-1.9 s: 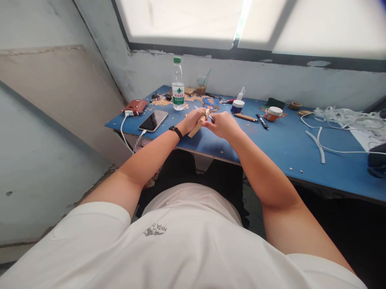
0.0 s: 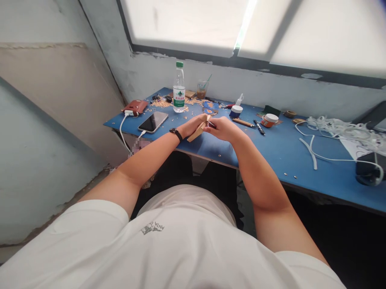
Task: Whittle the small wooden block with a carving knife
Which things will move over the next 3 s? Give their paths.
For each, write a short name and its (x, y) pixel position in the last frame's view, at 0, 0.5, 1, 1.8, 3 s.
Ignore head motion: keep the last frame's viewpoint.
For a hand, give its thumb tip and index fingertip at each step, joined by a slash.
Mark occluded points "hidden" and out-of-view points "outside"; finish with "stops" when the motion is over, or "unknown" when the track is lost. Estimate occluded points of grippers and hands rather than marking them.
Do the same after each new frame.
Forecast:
left hand: (212, 112)/(207, 124) (209, 118)/(208, 121) (209, 123)/(204, 125) (208, 115)/(206, 122) (204, 109)/(203, 122)

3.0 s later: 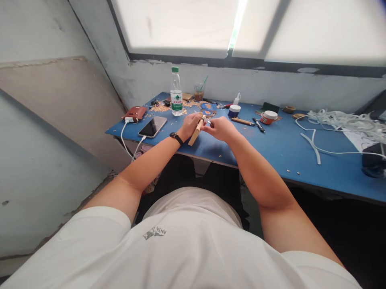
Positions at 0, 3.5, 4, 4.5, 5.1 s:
left hand: (203, 111)/(202, 124) (203, 108)/(204, 124) (205, 104)/(202, 123) (209, 108)/(204, 123) (210, 116)/(203, 124)

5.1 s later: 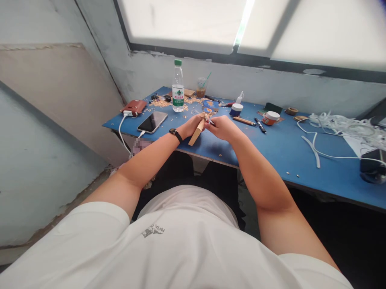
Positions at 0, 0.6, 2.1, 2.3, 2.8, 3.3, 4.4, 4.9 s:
carving knife: (211, 122) (213, 122) (214, 122) (214, 121) (217, 124) (218, 123) stops
left hand: (211, 113)/(204, 122) (210, 107)/(205, 121) (205, 118)/(202, 128) (205, 114)/(201, 126) (212, 112)/(204, 127) (212, 115)/(203, 127) (213, 118)/(204, 129) (216, 110)/(205, 128)
right hand: (204, 124)/(209, 132) (202, 121)/(213, 131) (204, 125)/(216, 130) (205, 124)/(216, 130) (206, 129)/(218, 131) (207, 128)/(221, 130) stops

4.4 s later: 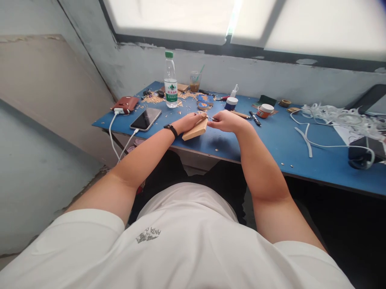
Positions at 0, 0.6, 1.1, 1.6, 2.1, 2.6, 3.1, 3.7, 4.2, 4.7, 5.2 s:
left hand: (208, 113)/(199, 124) (210, 105)/(201, 124) (206, 114)/(200, 127) (205, 117)/(201, 126) (208, 112)/(200, 125) (206, 116)/(199, 124) (205, 111)/(199, 123) (203, 111)/(200, 122) (203, 110)/(197, 122) (206, 112)/(200, 121) (202, 115)/(199, 122)

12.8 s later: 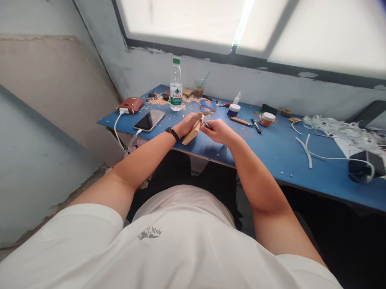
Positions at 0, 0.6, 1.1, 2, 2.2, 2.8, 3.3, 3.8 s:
left hand: (210, 106)/(200, 124) (207, 124)/(199, 125) unknown
right hand: (197, 127)/(209, 131) (199, 125)/(210, 131) (195, 123)/(210, 132) (196, 123)/(201, 129) (195, 126)/(202, 131) (199, 125)/(209, 133) (196, 125)/(211, 132) (201, 119)/(216, 131)

